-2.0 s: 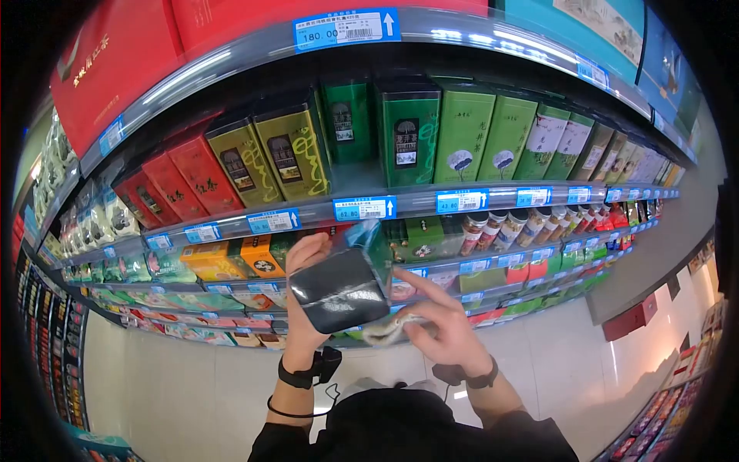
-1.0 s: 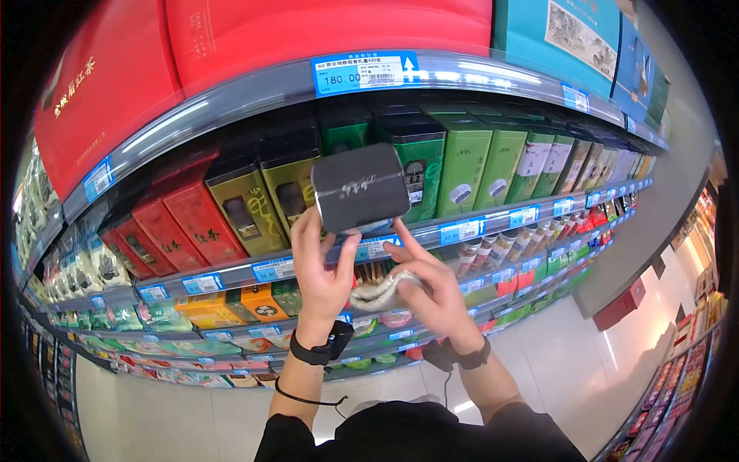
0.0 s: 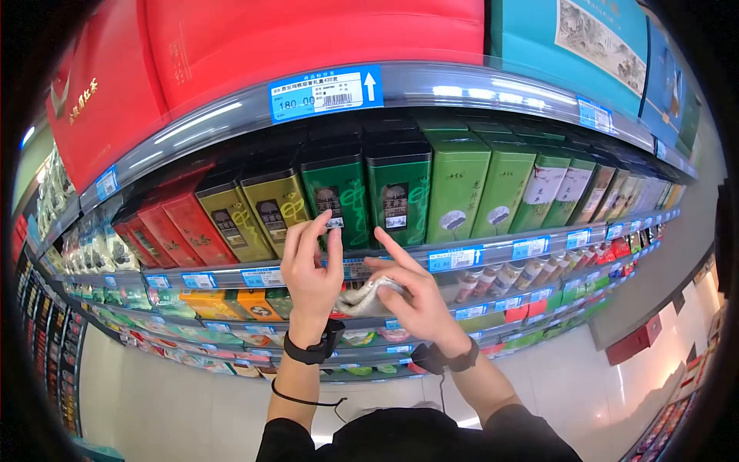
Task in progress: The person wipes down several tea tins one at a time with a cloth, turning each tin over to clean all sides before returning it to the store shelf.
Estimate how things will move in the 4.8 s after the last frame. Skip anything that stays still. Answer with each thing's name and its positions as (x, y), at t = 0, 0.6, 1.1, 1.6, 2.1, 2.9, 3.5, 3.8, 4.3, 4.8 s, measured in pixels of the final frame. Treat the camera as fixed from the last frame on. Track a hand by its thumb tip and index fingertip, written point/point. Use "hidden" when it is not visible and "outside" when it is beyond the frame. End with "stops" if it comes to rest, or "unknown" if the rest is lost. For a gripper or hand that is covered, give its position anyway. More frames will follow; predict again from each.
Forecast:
dark green tea tin with black lid: (398, 194) (405, 191) (404, 197) (371, 336) (376, 346) (392, 348) (385, 348) (379, 353) (378, 350) (388, 352)
white cleaning cloth: (368, 296) (410, 280) (412, 290) (442, 362) (362, 396) (367, 391) (380, 391) (387, 356) (377, 379) (367, 396)
left hand: (333, 232)/(329, 212) (394, 202)/(378, 158) (386, 252)/(367, 211) (328, 335)/(388, 315) (338, 328)/(389, 335) (352, 330)/(398, 334) (354, 335)/(391, 334) (344, 343)/(382, 340) (346, 343)/(390, 344) (355, 339)/(390, 343)
right hand: (382, 290)/(372, 282) (428, 268)/(418, 260) (433, 284)/(422, 273) (461, 342)/(444, 342) (387, 421)/(367, 420) (387, 415)/(367, 415) (402, 417)/(383, 413) (406, 375)/(392, 366) (391, 403)/(372, 393) (382, 421)/(362, 416)

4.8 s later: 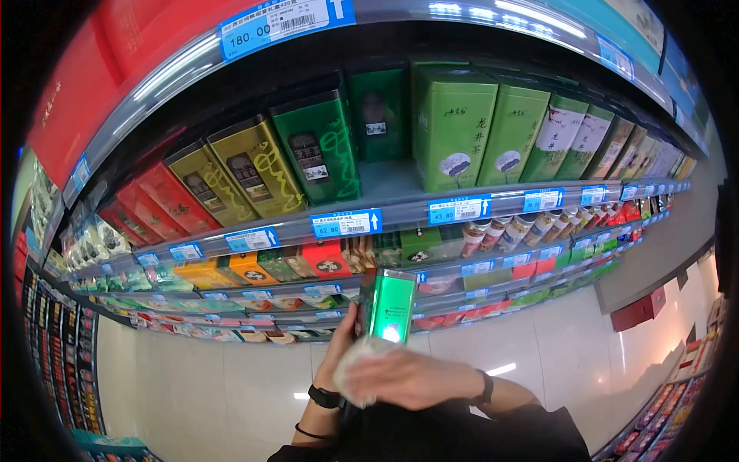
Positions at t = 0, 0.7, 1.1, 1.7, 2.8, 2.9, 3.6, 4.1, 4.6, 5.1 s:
dark green tea tin with black lid: (387, 316) (381, 332) (388, 335) (387, 334) (387, 340) (387, 336) (396, 319) (381, 308) (386, 305) (367, 318)
white cleaning cloth: (363, 370) (381, 344) (366, 397) (379, 360) (405, 314) (408, 305) (375, 375) (428, 287) (416, 305) (443, 326)
left hand: (350, 302)/(389, 306) (348, 318)/(375, 313) (355, 320)/(386, 312) (342, 325)/(382, 321) (349, 323)/(389, 315) (350, 327)/(393, 310) (364, 299)/(391, 297) (358, 314)/(392, 296) (358, 303)/(398, 302) (369, 350)/(362, 318)
right hand: (380, 396)/(357, 393) (399, 373)/(382, 367) (391, 415)/(365, 416) (408, 384)/(383, 381) (424, 353)/(407, 346) (421, 338)/(406, 329) (396, 401)/(374, 403) (447, 303)/(439, 287) (433, 324)/(419, 316) (462, 317)/(450, 314)

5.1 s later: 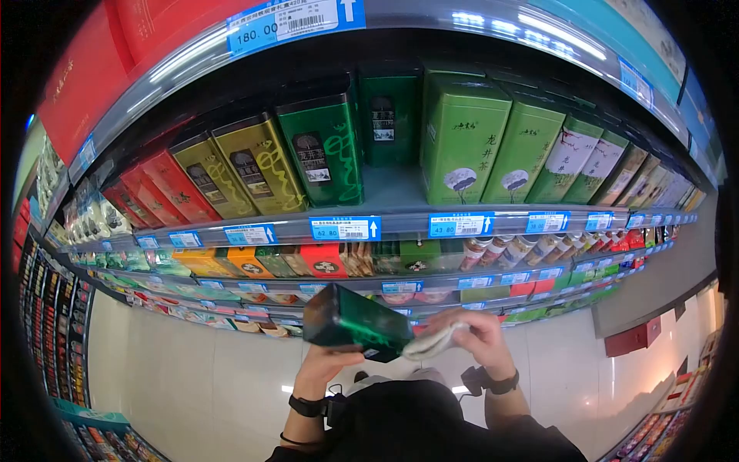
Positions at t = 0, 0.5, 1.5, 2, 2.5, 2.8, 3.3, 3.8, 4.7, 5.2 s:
dark green tea tin with black lid: (358, 323) (393, 281) (391, 144) (393, 150) (391, 147) stops
light green tea tin: (464, 148) (464, 148) (464, 148) (464, 148) (464, 148) (464, 148) (466, 145) (457, 151) (420, 293) (430, 331)
white cleaning cloth: (432, 341) (425, 315) (407, 247) (416, 235) (432, 238) (479, 239) (496, 240) (490, 252) (445, 360) (467, 319)
left hand: (357, 356)/(353, 324) (387, 325)/(347, 236) (381, 194)/(358, 165) (382, 196)/(357, 161) (402, 198)/(392, 162) (454, 146)/(451, 94) (476, 141)/(465, 90) (465, 188)/(448, 147) (402, 329)/(395, 272) (397, 312)/(434, 312)
right hand: (452, 334)/(440, 329) (436, 319)/(428, 302) (428, 240)/(422, 223) (427, 229)/(428, 215) (440, 236)/(439, 222) (498, 224)/(491, 211) (515, 226)/(508, 212) (505, 241)/(497, 228) (467, 353)/(456, 338) (474, 346)/(469, 332)

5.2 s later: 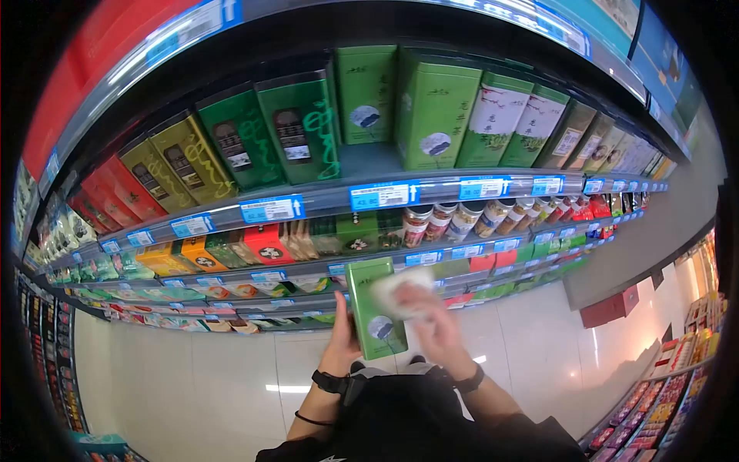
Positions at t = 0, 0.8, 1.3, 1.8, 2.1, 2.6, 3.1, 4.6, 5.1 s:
light green tea tin: (376, 308) (403, 325) (383, 316) (389, 320) (398, 310) (399, 329) (392, 324) (368, 301) (378, 321)
white cleaning cloth: (401, 291) (406, 293) (415, 297) (414, 316) (415, 297) (422, 289) (408, 310) (410, 300) (417, 289)
left hand: (336, 290)/(378, 289) (380, 295)/(401, 294) (359, 296)/(392, 295) (355, 297)/(394, 294) (364, 298)/(394, 295) (370, 307)/(389, 305) (358, 312)/(384, 305) (333, 301)/(370, 290) (378, 343)/(363, 300)
right hand: (411, 318)/(404, 304) (422, 321)/(407, 316) (428, 342)/(413, 336) (431, 349)/(417, 343) (427, 323)/(413, 310) (430, 320)/(418, 309) (423, 331)/(408, 320) (413, 329)/(399, 322) (446, 298)/(439, 281)

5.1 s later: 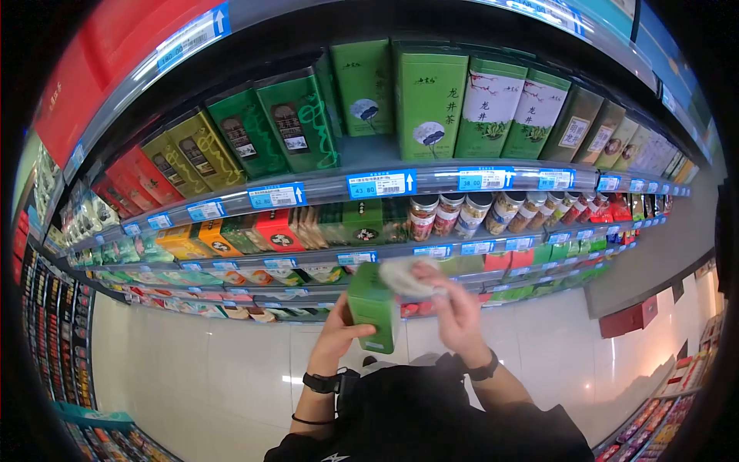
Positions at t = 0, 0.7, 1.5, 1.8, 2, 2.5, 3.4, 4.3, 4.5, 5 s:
light green tea tin: (373, 308) (362, 305) (372, 238) (372, 174) (374, 152) (357, 110) (361, 101) stops
light green tea tin: (431, 106) (431, 106) (431, 106) (431, 106) (431, 106) (431, 106) (431, 106) (441, 102) (455, 152) (417, 281)
white cleaning cloth: (408, 277) (436, 265) (404, 281) (400, 247) (391, 221) (383, 202) (465, 174) (473, 193) (486, 251) (472, 303)
left hand: (373, 331)/(363, 289) (332, 307)/(353, 286) (383, 275)/(343, 217) (371, 234)/(323, 172) (353, 193)/(311, 135) (339, 156)/(317, 127) (411, 115)/(409, 65) (435, 156)/(414, 102) (455, 215)/(440, 157) (395, 283)/(432, 258)
right hand: (437, 288)/(430, 270) (457, 269)/(449, 260) (425, 281)/(415, 267) (427, 246)/(419, 229) (419, 212)/(410, 193) (405, 182)/(391, 167) (487, 161)/(481, 152) (483, 188)/(475, 173) (505, 242)/(495, 227) (486, 276)/(472, 273)

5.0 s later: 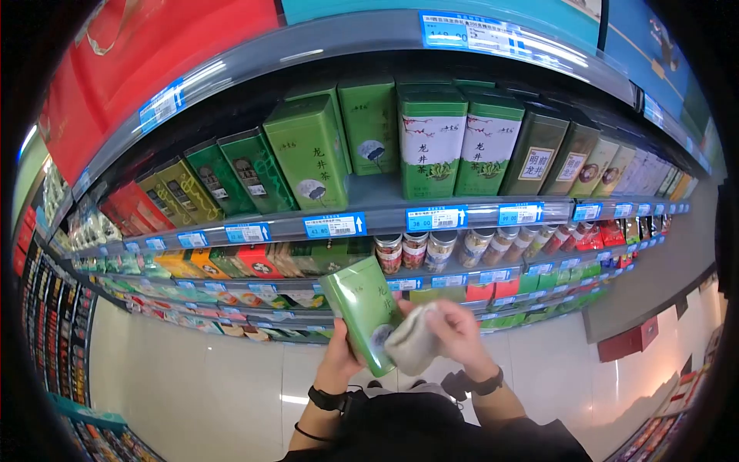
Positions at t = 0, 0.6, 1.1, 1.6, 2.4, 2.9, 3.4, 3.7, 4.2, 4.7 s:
light green tea tin: (365, 315) (360, 339) (391, 342) (398, 334) (388, 332) (397, 346) (392, 344) (394, 334) stops
white cleaning cloth: (415, 340) (362, 309) (401, 300) (426, 293) (392, 334) (410, 303) (408, 316) (394, 351) (410, 298) (406, 306)
left hand: (335, 318)/(381, 294) (329, 305)/(372, 311) (366, 312)/(398, 313) (365, 304)/(407, 310) (362, 308)/(398, 313) (379, 317)/(403, 321) (362, 317)/(396, 316) (362, 310)/(400, 313) (369, 316)/(393, 317) (369, 315)/(392, 310)
right hand: (430, 315)/(418, 311) (365, 344)/(347, 334) (404, 335)/(386, 325) (434, 319)/(419, 309) (404, 360)/(384, 357) (411, 342)/(396, 334) (420, 344)/(405, 332) (406, 376)/(387, 371) (414, 334)/(396, 324) (413, 340)/(398, 330)

